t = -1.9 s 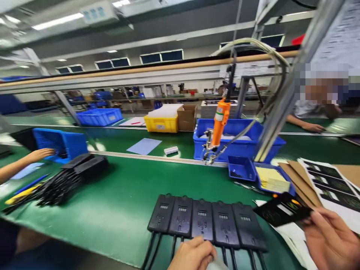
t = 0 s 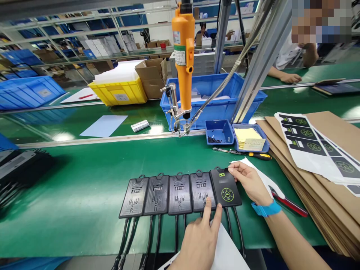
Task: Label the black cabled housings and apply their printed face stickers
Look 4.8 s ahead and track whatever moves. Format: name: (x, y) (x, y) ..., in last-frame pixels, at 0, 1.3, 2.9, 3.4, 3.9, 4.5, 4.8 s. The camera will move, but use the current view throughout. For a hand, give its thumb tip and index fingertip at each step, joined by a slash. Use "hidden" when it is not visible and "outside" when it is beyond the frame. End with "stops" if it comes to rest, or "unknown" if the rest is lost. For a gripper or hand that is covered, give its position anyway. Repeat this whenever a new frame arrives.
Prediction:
black and green face sticker: (226, 187) (225, 188) (205, 203) stops
white sticker backing sheet: (226, 253) (226, 253) (210, 249) (216, 246) stops
left hand: (203, 227)/(219, 205) (204, 227)/(218, 205) (183, 245)/(197, 239) (178, 241)/(193, 210) (178, 241)/(193, 211) (180, 241)/(195, 210) (184, 238)/(196, 211)

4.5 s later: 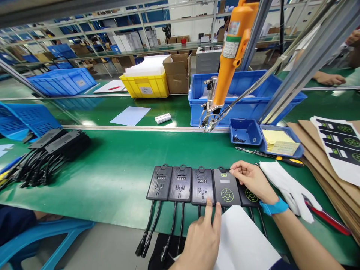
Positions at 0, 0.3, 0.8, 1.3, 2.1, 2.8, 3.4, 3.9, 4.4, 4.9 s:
black and green face sticker: hidden hidden hidden hidden hidden hidden hidden (212, 221) (197, 189) (196, 188)
black and green face sticker: hidden hidden hidden hidden hidden hidden hidden (142, 258) outside hidden
white sticker backing sheet: (241, 241) (241, 241) (241, 241) (241, 241) (241, 241) (216, 221) outside (137, 242) (163, 254) (163, 254)
left hand: (201, 228)/(216, 204) (203, 227)/(216, 204) (201, 228)/(217, 205) (201, 228)/(216, 204) (208, 230)/(218, 212) (208, 254)/(194, 247) outside/(195, 252) (106, 225)/(112, 236) (182, 218)/(186, 198) (185, 221)/(191, 202)
right hand: (228, 169)/(230, 171) (228, 170)/(230, 172) (228, 171)/(229, 172) (228, 170)/(229, 171) (230, 191)/(224, 176) (215, 267)/(206, 253) unknown

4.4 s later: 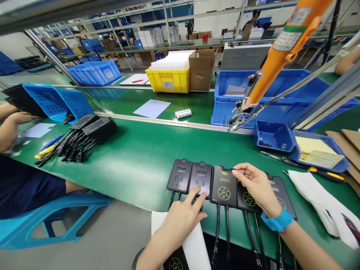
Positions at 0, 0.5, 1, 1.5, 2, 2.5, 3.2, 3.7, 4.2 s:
black and green face sticker: (175, 262) hidden hidden hidden hidden (196, 252) (210, 227) (226, 206) (242, 188)
white sticker backing sheet: (183, 241) (183, 241) (183, 241) (183, 241) (183, 241) (203, 234) (220, 198) (195, 55) hidden
left hand: (199, 213)/(204, 194) (202, 216)/(209, 198) (203, 215)/(212, 200) (203, 215)/(212, 200) (202, 215)/(212, 200) (200, 201)/(197, 178) (216, 204)/(218, 189) (196, 76)/(194, 80) (181, 168)/(187, 152)
right hand: (232, 170)/(233, 170) (230, 170)/(231, 170) (229, 172)/(230, 170) (228, 172)/(230, 171) (228, 173)/(229, 172) (215, 228)/(204, 196) (218, 226)/(203, 221) unknown

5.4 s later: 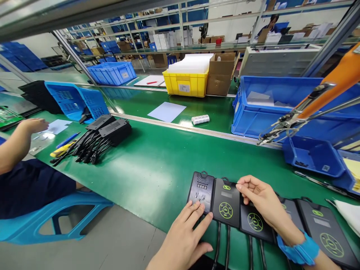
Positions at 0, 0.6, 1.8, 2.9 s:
left hand: (206, 247)/(212, 214) (216, 252)/(213, 215) (211, 240)/(214, 216) (212, 236)/(214, 218)
right hand: (236, 184)/(238, 187) (233, 184)/(236, 187) (233, 187)/(235, 188) (218, 215)/(215, 183)

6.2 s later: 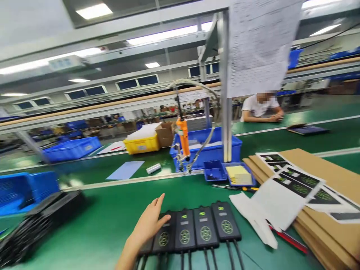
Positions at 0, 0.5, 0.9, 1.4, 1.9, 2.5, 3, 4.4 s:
black cabled housing: (146, 244) (148, 235) (144, 236) (174, 242) (174, 246) (175, 246) (175, 248) (147, 235)
black and green face sticker: hidden hidden hidden (173, 239) (172, 243) (170, 244) (171, 247) (145, 234)
left hand: (169, 216)/(166, 196) (146, 248)/(134, 226) (132, 238)/(140, 231) outside/(165, 231) outside/(165, 232) outside/(165, 232) outside/(164, 232) (134, 231)/(138, 224)

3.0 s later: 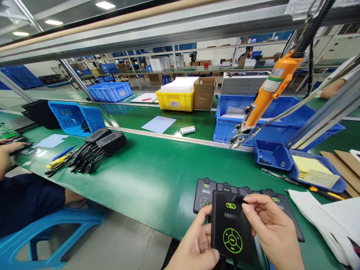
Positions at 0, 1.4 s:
black cabled housing: (232, 227) (191, 194)
black and green face sticker: (232, 227) (190, 194)
left hand: (226, 257)/(220, 206) (184, 191)/(179, 180)
right hand: (242, 205)/(243, 201) (253, 260)/(241, 264)

